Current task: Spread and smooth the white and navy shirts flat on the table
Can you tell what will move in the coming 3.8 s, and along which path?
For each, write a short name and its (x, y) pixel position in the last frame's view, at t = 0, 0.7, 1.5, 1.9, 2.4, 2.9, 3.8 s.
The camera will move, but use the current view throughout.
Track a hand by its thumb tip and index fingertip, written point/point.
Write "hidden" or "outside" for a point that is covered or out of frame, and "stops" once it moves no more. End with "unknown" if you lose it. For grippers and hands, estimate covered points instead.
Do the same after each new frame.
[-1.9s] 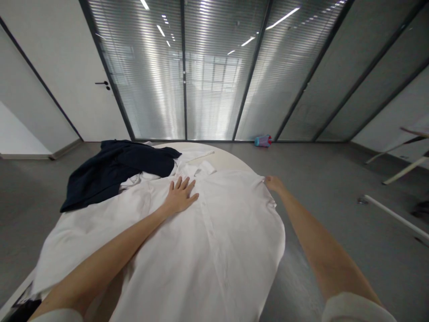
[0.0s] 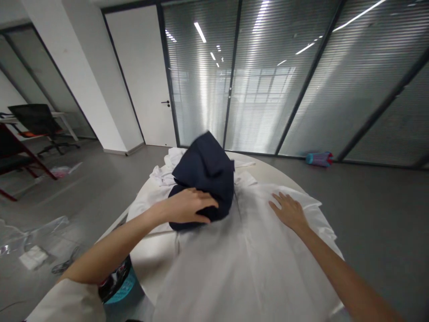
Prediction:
navy polo shirt: (204, 179) (220, 201) (237, 263) (234, 261) (239, 131) (238, 216) (228, 229)
left hand: (209, 216)/(217, 205) (207, 218)/(214, 217) (181, 215)/(186, 208) (187, 186)/(183, 185) (166, 145)/(163, 138) (209, 247)/(216, 230) (187, 242)/(194, 254)
right hand: (271, 203)/(273, 195) (264, 187)/(251, 187) (287, 217)/(286, 220) (258, 199)/(262, 199) (313, 93)/(315, 83) (296, 182)/(297, 179) (226, 204)/(208, 207)

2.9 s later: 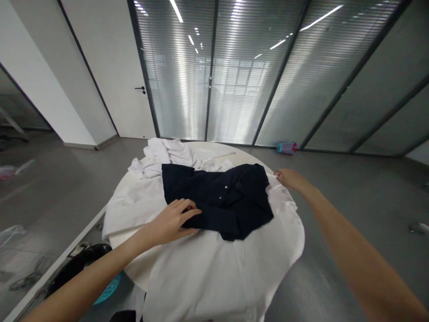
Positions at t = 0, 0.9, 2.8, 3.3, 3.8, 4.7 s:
navy polo shirt: (221, 199) (214, 209) (236, 60) (242, 136) (230, 239) (227, 230)
left hand: (197, 230)/(202, 214) (175, 227)/(182, 237) unknown
right hand: (269, 166)/(270, 164) (211, 188)/(194, 193) unknown

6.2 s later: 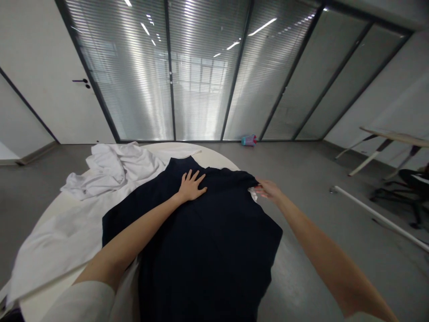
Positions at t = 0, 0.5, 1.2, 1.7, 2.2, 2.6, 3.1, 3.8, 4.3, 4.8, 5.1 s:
navy polo shirt: (204, 237) (204, 239) (201, 245) (203, 242) (199, 250) (199, 254) (192, 266) (194, 264) (201, 280) (191, 241) (191, 241)

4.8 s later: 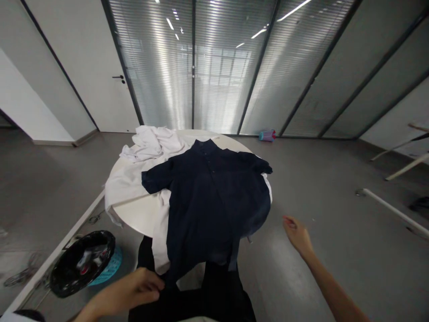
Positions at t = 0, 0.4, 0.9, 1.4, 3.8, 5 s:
small white collared shirt: (151, 145) (151, 145) (151, 145) (156, 141) (204, 177) (225, 154)
left hand: (162, 289)/(165, 284) (185, 188)/(187, 175) (168, 151)/(166, 148) (147, 113)/(149, 120) (120, 183)/(122, 179) (198, 138)/(200, 137)
right hand: (281, 217)/(278, 216) (229, 175)/(227, 168) (221, 181)/(222, 171) (222, 181)/(222, 172) (249, 153)/(248, 146) (260, 143)/(258, 146)

